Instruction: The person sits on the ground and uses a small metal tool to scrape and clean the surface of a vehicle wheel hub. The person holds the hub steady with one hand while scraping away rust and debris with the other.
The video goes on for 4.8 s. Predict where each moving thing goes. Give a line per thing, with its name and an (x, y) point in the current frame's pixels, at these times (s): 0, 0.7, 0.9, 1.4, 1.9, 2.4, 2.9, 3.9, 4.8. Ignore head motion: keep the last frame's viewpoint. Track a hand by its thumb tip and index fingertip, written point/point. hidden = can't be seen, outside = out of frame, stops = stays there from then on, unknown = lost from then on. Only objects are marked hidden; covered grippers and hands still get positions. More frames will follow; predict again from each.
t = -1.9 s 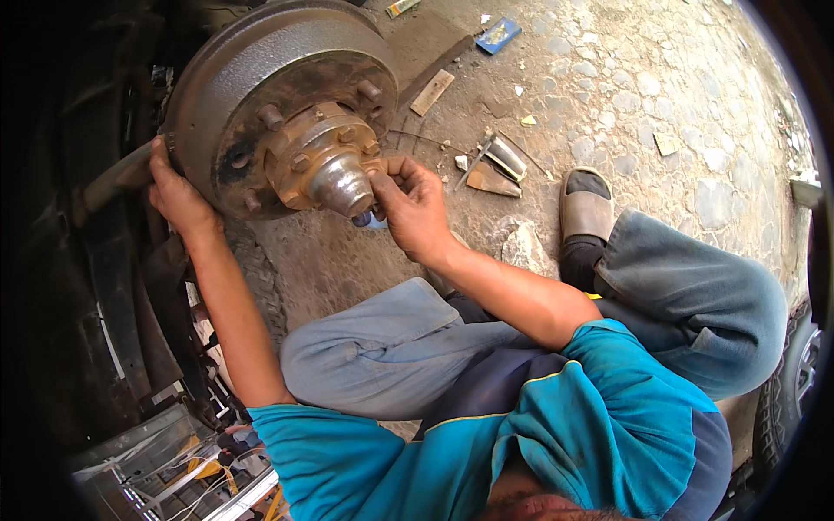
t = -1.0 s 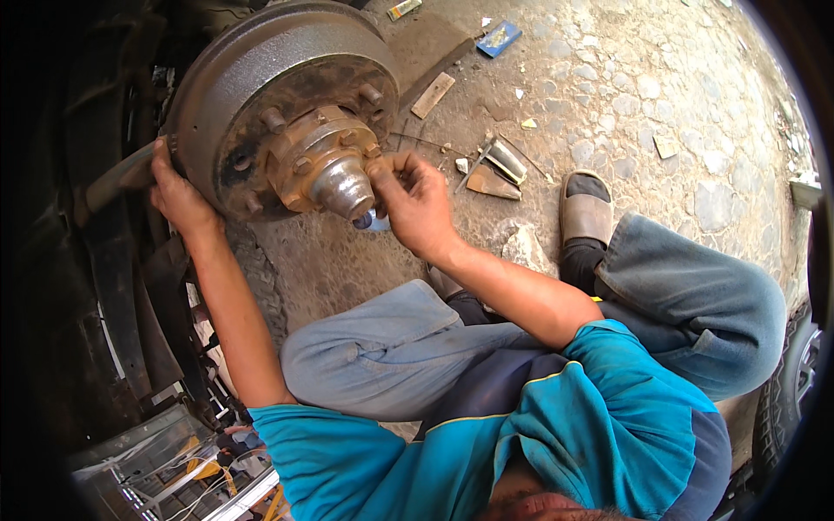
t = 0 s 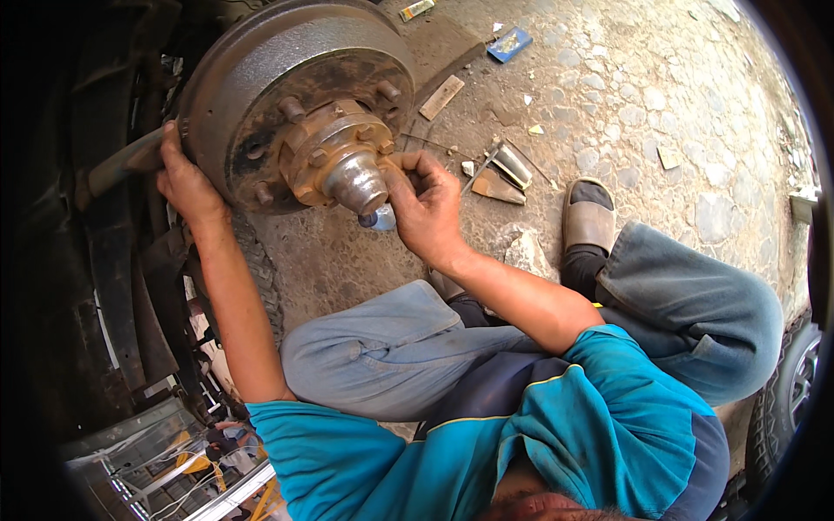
right hand: (385, 171)/(385, 168) (390, 183)/(384, 168) (389, 183)/(388, 167) (391, 180)/(390, 165) (400, 172)/(401, 160) (388, 178)/(389, 166) stops

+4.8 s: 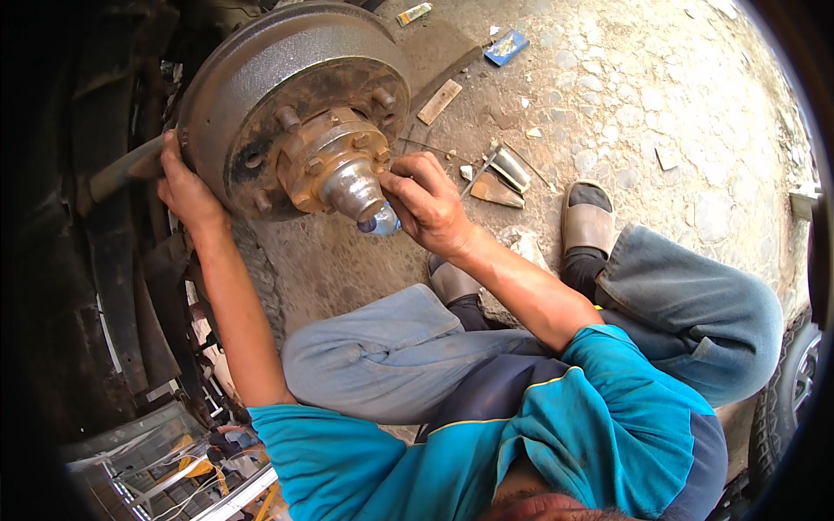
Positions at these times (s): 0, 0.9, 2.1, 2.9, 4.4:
small folded orange-brown sandpaper piece: (382, 175) (381, 168) (381, 169) (379, 171) (399, 166)
right hand: (392, 187)/(385, 174) (386, 181)/(389, 165) (381, 171)/(383, 172) (381, 166)/(379, 180) (398, 175)/(403, 159)

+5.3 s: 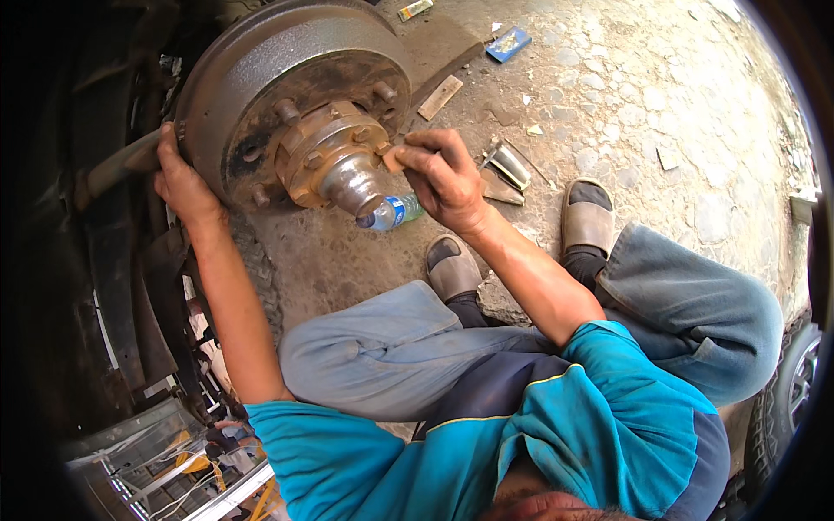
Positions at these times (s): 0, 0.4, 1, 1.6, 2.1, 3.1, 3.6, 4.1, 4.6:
right hand: (408, 167)/(402, 156) (403, 170)/(397, 161) (401, 176)/(392, 164) (402, 174)/(393, 163) (400, 177)/(389, 164) (386, 179)/(391, 168) (384, 177)/(389, 165) (387, 172)/(395, 165) (386, 178)/(387, 164)

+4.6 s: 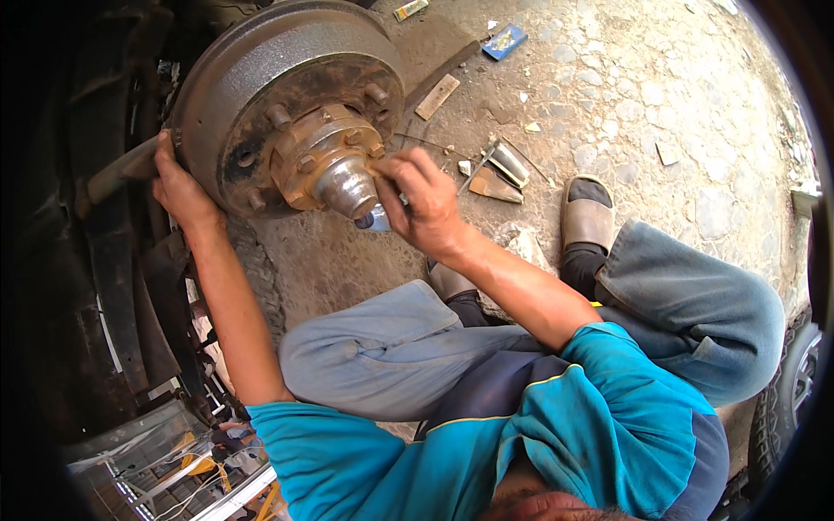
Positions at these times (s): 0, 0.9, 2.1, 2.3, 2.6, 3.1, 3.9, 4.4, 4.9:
right hand: (381, 179)/(381, 166) (392, 188)/(378, 166) stops

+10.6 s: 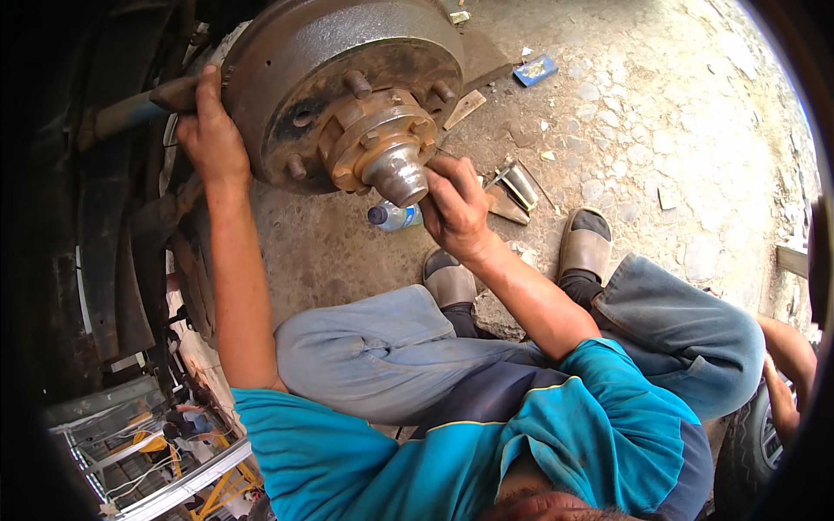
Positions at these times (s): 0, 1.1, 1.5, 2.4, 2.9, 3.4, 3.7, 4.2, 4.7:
right hand: (423, 182)/(418, 165) (428, 174)/(427, 160) (429, 176)/(426, 161) (427, 182)/(422, 167) (424, 176)/(426, 164) (424, 171)/(428, 166) (426, 167)/(433, 164) (432, 170)/(439, 167) (418, 175)/(425, 169)

